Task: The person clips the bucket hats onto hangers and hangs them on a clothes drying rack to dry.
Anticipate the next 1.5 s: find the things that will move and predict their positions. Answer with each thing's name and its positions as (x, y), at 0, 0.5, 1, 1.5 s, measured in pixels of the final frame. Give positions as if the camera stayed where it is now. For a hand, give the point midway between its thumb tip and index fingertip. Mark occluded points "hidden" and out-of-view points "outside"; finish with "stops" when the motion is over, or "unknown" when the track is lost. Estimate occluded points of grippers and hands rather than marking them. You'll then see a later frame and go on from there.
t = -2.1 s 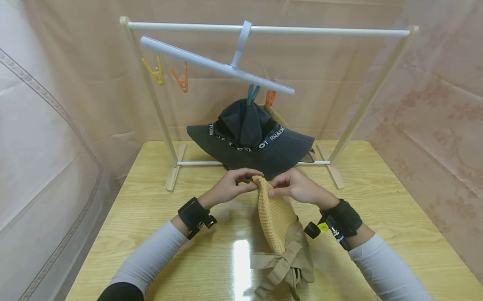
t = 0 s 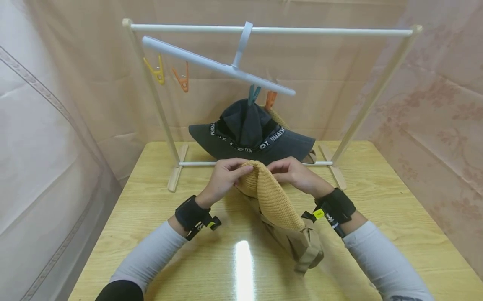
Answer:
tan knitted bucket hat with a bow: (279, 212) (263, 207) (256, 199) (249, 193)
left hand: (253, 167) (240, 161) (235, 156) (227, 152)
right hand: (266, 177) (252, 172) (249, 165) (245, 160)

